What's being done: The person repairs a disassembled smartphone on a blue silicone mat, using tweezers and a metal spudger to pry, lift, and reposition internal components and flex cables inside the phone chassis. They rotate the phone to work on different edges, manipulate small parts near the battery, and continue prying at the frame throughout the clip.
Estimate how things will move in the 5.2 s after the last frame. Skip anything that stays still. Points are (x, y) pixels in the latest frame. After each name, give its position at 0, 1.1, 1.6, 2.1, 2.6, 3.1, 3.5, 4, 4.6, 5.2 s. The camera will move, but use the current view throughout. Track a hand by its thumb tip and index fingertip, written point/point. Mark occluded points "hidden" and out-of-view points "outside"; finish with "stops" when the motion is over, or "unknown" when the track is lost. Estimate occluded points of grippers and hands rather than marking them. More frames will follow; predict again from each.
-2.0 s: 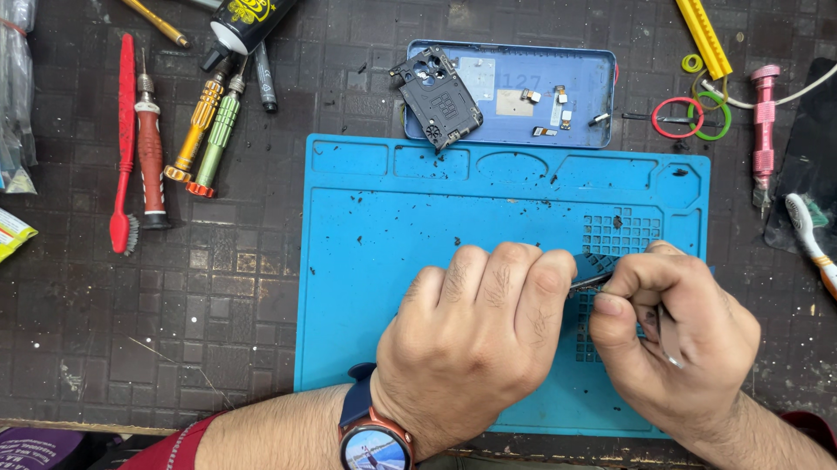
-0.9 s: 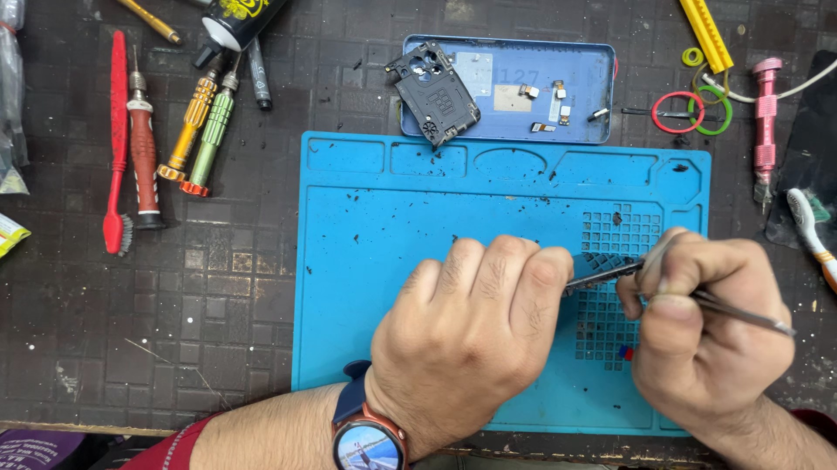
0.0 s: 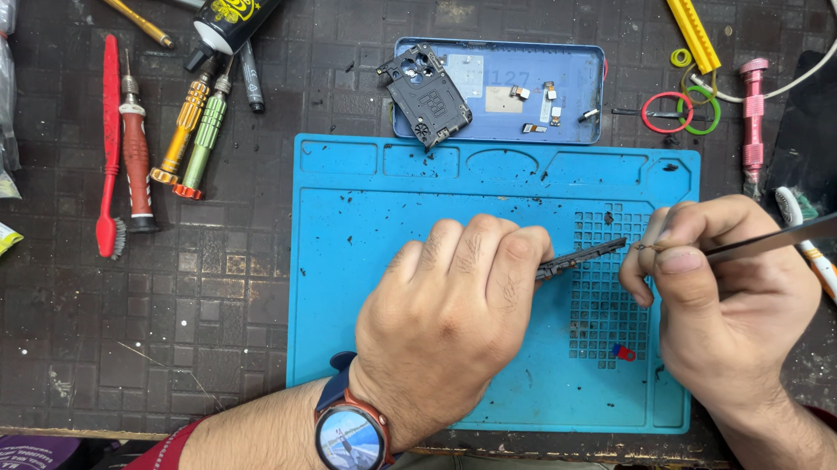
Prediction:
opened black smartphone chassis: (526, 278) (492, 300) (490, 297) (488, 310) stops
metal tweezers: (761, 244) (679, 214) (656, 229) (647, 227) (646, 223) (645, 223) (647, 222) (647, 223) (645, 232) (697, 233)
small thin flex cable: (643, 245) (599, 216) (584, 224) (578, 223) (577, 220) (578, 221) (580, 222) (582, 223) (583, 231) (608, 249)
left hand: (525, 252)/(525, 238) (535, 315)/(505, 263) (555, 297)/(536, 253) (548, 289)/(528, 277) (541, 288)/(527, 271) (534, 278)/(522, 269) (531, 273)/(521, 264) (535, 246)/(524, 236) (540, 235)/(530, 219) (556, 259)/(556, 205)
right hand: (671, 246)/(668, 245) (619, 225)/(623, 220) (602, 230)/(612, 230) (594, 230)/(604, 228) (594, 227)/(604, 228) (594, 230)/(602, 228) (595, 229)/(604, 226) (597, 231)/(605, 229) (599, 238)/(607, 238) (631, 247)/(629, 241)

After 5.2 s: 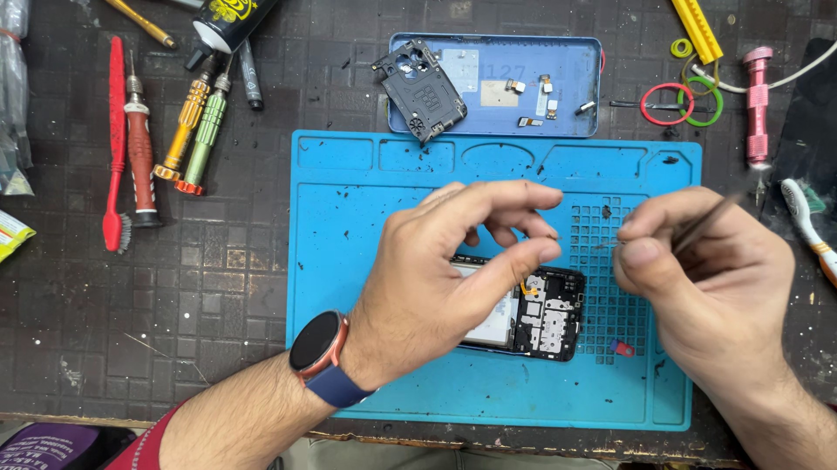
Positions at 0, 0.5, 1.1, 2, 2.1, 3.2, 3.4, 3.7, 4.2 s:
metal tweezers: (700, 227) (677, 244) (667, 244) (665, 249) (666, 249) (662, 255) stops
small thin flex cable: (609, 244) (586, 275) (581, 274) stops
left hand: (552, 253)/(553, 199) (571, 297)/(572, 270) (570, 290)/(573, 263) (571, 290)/(572, 266) (572, 290)/(573, 270) stops
right hand: (632, 241)/(631, 235) (606, 276)/(607, 276) (602, 278)/(604, 277) (601, 276)/(603, 275) (601, 278)/(602, 276) (598, 284)/(601, 284) stops

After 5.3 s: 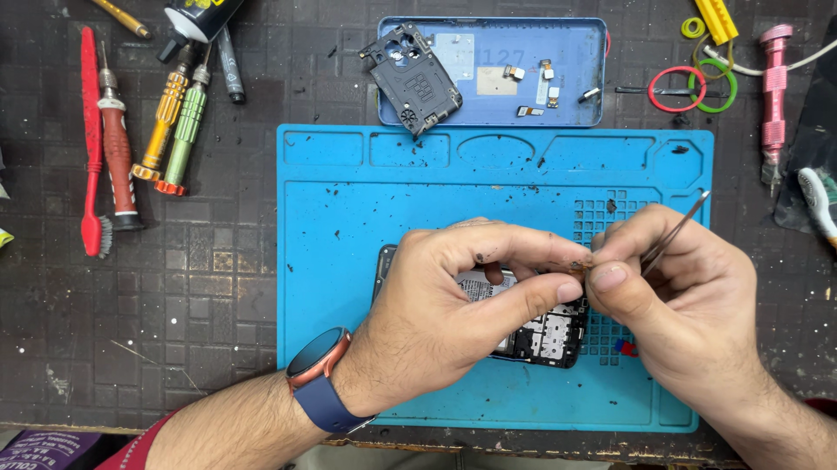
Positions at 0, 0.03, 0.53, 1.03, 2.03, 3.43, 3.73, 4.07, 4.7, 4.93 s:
metal tweezers: (666, 242) (666, 239) (664, 238) (661, 247) (758, 181) (714, 187) (726, 186) (723, 188) (758, 174) (760, 177)
small thin flex cable: (577, 266) (577, 265) (576, 263) (576, 265) (403, 108) (460, 57) (460, 57) (476, 64) stops
left hand: (568, 289)/(579, 259) (566, 290)/(578, 258) (568, 287)/(580, 255) (564, 281)/(567, 264) (398, 99)/(386, 115) (438, 78)/(453, 44) (441, 75)/(445, 51) (446, 81)/(446, 62) (502, 193)/(502, 180) (534, 263)/(519, 246)
right hand: (606, 268)/(607, 268) (605, 266)/(607, 267) (604, 268)/(605, 266) (594, 279)/(598, 272) (705, 202)/(705, 206) (662, 200)/(665, 203) (670, 200)/(671, 213) (667, 204)/(668, 215) (697, 193)/(700, 200) (696, 198)/(700, 202)

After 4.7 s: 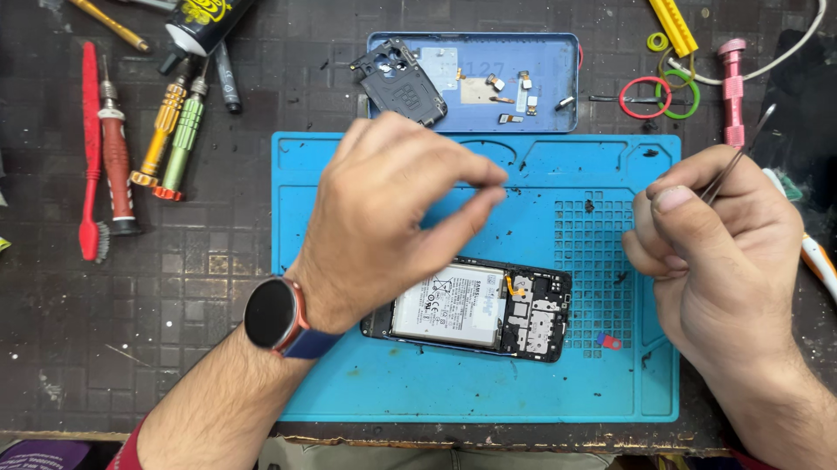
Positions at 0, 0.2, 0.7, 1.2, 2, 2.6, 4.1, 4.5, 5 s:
opened black smartphone chassis: (466, 305) (466, 305) (466, 305) (464, 299) (461, 293) stops
metal tweezers: (723, 175) (725, 177) (732, 204) (670, 167) (655, 224) (647, 242) (651, 235) (637, 245) (648, 239)
left hand: (487, 196)/(486, 183) (519, 262)/(504, 245) (495, 373)/(526, 261) (484, 356)/(493, 252) (481, 360)/(485, 253) (479, 355)/(486, 256) stops
right hand: (669, 194)/(672, 201) (669, 199)/(672, 202) (741, 185)/(699, 205) (606, 227)/(614, 201) (579, 249)/(603, 236) (565, 261)/(593, 251) (575, 253)/(616, 240) stops

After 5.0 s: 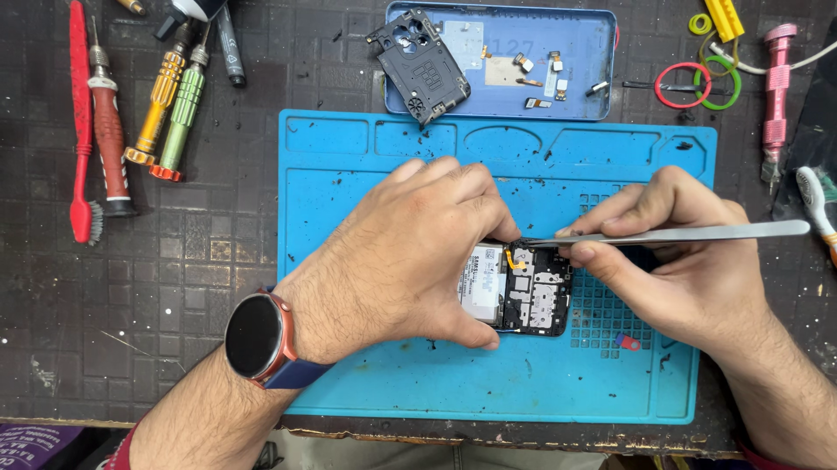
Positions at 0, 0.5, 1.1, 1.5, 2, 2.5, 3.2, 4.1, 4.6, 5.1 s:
opened black smartphone chassis: (468, 286) (467, 285) (469, 287) (488, 295) (505, 299) (508, 303) (480, 286) (471, 270) (473, 272) (455, 267)
metal tweezers: (667, 235) (658, 244) (661, 243) (717, 233) (718, 280) (723, 270) (710, 269) (726, 280) (709, 275) (669, 221)
left hand: (484, 345)/(496, 241) (484, 343)/(496, 243) (482, 341)/(495, 244) (498, 341)/(512, 257) (521, 271)/(500, 274) (516, 277)/(495, 280) (507, 303)/(498, 261) (533, 288)/(572, 235) (581, 289)/(576, 251) (556, 247)/(543, 240)
right hand: (583, 249)/(629, 238) (576, 252)/(625, 244) (579, 253)/(626, 243) (663, 237)/(691, 219) (696, 292)/(688, 262) (654, 291)/(648, 271) (633, 290)/(630, 265) (608, 289)/(624, 267) (589, 286)/(610, 263) (655, 272)/(737, 242)

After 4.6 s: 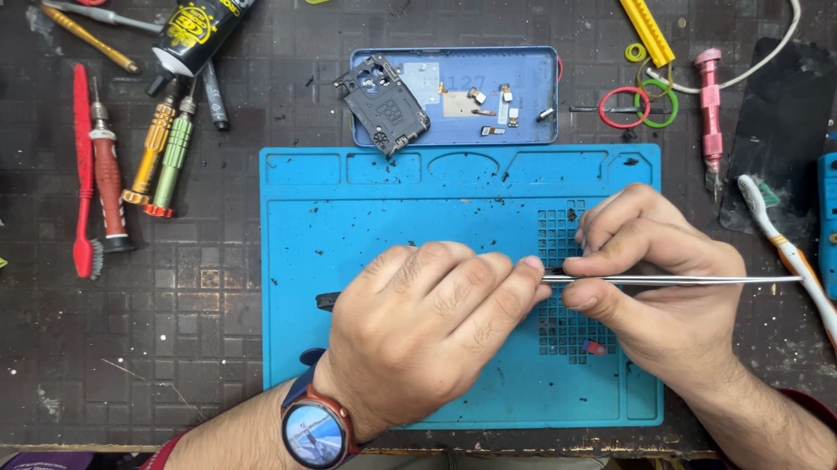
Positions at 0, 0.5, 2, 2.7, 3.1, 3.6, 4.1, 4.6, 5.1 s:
opened black smartphone chassis: (442, 287) (428, 283) (449, 268) (491, 267) (494, 263) stops
metal tweezers: (667, 279) (617, 231) (585, 253) (591, 275) (592, 266) (596, 273) (602, 254) (600, 272) (602, 261)
left hand: (542, 298)/(533, 263) (520, 260)/(505, 254) (435, 301)/(445, 258) (464, 332)/(486, 206) (474, 330)/(498, 202) (477, 332)/(504, 212) (478, 329)/(504, 219) stops
right hand: (558, 295)/(579, 272) (615, 279)/(683, 247) (584, 251)/(570, 230) (561, 279)/(575, 230) (574, 263)/(566, 237) (588, 265)/(582, 231) (581, 255)/(590, 235) (569, 281)/(592, 221) (575, 257)/(570, 228)

